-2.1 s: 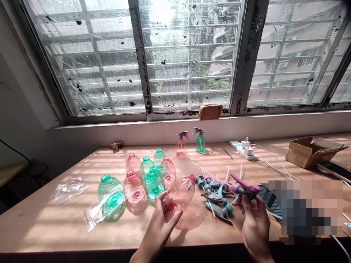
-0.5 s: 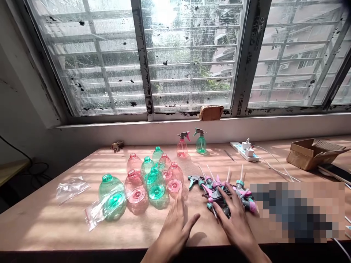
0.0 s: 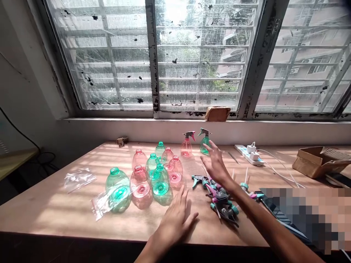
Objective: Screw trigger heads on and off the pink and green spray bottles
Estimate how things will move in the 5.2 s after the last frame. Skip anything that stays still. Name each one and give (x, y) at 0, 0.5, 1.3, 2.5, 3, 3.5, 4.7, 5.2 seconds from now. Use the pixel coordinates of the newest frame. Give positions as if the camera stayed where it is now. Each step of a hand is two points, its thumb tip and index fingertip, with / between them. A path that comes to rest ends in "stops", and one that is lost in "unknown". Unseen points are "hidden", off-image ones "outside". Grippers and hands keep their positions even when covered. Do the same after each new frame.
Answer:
pink spray bottle: (186, 149) (188, 148) (203, 204) (200, 211) (198, 211) (201, 213) (198, 219) (193, 216)
pink and grey trigger head: (189, 134) (190, 137) (233, 207) (234, 212) (229, 213) (232, 210) (232, 211) (248, 207)
left hand: (194, 213)/(189, 189) (195, 219)/(191, 194) (199, 223)/(192, 188) (202, 233)/(195, 195) (184, 197)/(188, 197) (201, 234)/(197, 196) (199, 221)/(197, 201) (187, 199)/(193, 200)
right hand: (201, 156)/(201, 146) (185, 140)/(186, 135) (235, 197)/(235, 203) (231, 205)/(233, 204) (227, 208)/(229, 206) (230, 201)/(231, 201) (232, 206)/(228, 200) (252, 198)/(248, 197)

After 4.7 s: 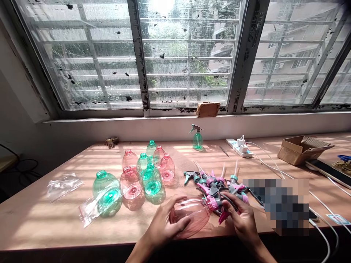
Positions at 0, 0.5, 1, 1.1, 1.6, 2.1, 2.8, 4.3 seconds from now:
pink spray bottle: (190, 216) (185, 214) (178, 192) (178, 191) (172, 181) stops
pink and grey trigger head: (222, 205) (236, 199) (234, 182) (229, 183) (218, 186) hidden hidden hidden
green spray bottle: (197, 142) (197, 142) (197, 142) (197, 142) (197, 142) (197, 142) (196, 144) (200, 219)
teal and grey trigger head: (196, 129) (196, 129) (196, 129) (196, 129) (196, 129) (196, 129) (194, 130) (224, 196)
left hand: (190, 218)/(189, 199) (177, 198)/(184, 198) (176, 200)/(168, 184) (176, 203)/(167, 183) (190, 221)/(189, 193) (190, 222)/(188, 207) (186, 223)/(188, 223) (196, 248)/(187, 208)
right hand: (222, 200)/(218, 195) (240, 190)/(237, 190) (235, 189)/(235, 181) (231, 191)/(230, 181) (219, 194)/(214, 184) (222, 189)/(219, 179) (192, 130)/(194, 127) (223, 191)/(220, 194)

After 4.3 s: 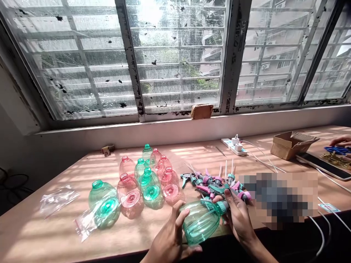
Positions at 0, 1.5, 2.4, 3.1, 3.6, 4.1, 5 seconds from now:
green spray bottle: (201, 221) (183, 209) (182, 202) (156, 192) stops
teal and grey trigger head: (222, 196) hidden (212, 197) (212, 195) (214, 198) stops
left hand: (198, 252)/(187, 211) (164, 199)/(176, 202) (181, 218)/(171, 191) (155, 206)/(145, 191) (173, 217)/(167, 228) (172, 216)/(167, 229) (153, 202)/(148, 192)

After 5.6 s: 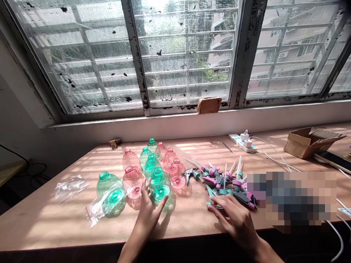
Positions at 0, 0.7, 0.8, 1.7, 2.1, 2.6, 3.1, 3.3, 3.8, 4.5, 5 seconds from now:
green spray bottle: (160, 186) (173, 199) (174, 200) (181, 202) (184, 204) (185, 205) stops
teal and grey trigger head: (217, 198) (210, 205) (205, 206) (267, 176) (253, 178) (220, 190) (219, 194) (220, 198) (222, 212) (219, 199) (218, 198)
left hand: (163, 195)/(147, 177) (170, 211)/(166, 186) (171, 212)/(166, 185) (176, 218)/(173, 187) (178, 221)/(176, 189) (179, 225)/(174, 187) (177, 220)/(172, 188) (175, 218)/(172, 188) (174, 217)/(170, 188) (178, 231)/(169, 187) (171, 212)/(171, 189)
right hand: (212, 208)/(207, 200) (209, 210)/(202, 200) (211, 207)/(203, 201) (273, 181)/(260, 175) (262, 183)/(247, 177) (217, 201)/(212, 197) (216, 204)/(210, 199) (214, 209)/(212, 206) (221, 218)/(211, 205) (212, 210)/(208, 202) (213, 209)/(208, 201)

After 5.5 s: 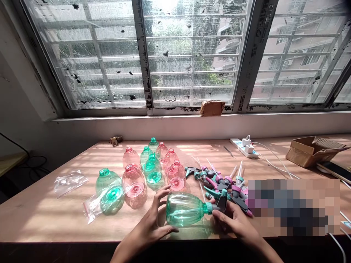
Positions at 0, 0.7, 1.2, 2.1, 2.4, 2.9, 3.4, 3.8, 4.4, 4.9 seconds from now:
left hand: (177, 231)/(170, 191) (176, 226)/(170, 188) (170, 211)/(173, 192) (171, 216)/(170, 187) (173, 217)/(173, 192) (175, 224)/(170, 187) (174, 225)/(173, 191) (174, 222)/(172, 188) (171, 214)/(171, 187) (174, 221)/(171, 188)
right hand: (213, 210)/(208, 206) (215, 205)/(210, 202) (214, 203)/(212, 203) (214, 204)/(211, 201) (214, 204)/(210, 200) (214, 204)/(211, 201) (215, 203)/(211, 202) (216, 205)/(211, 201) (216, 204)/(212, 204) (217, 202)/(212, 201)

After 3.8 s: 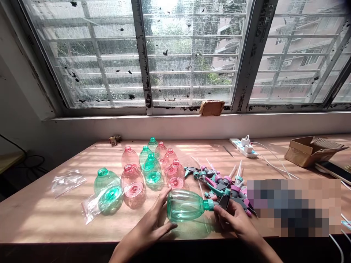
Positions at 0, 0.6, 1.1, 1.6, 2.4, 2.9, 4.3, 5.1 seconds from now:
left hand: (173, 223)/(171, 188) (170, 214)/(170, 187) (173, 222)/(170, 189) (175, 224)/(172, 190) (175, 226)/(173, 192) (172, 218)/(174, 195) (174, 222)/(173, 195) (176, 231)/(174, 191)

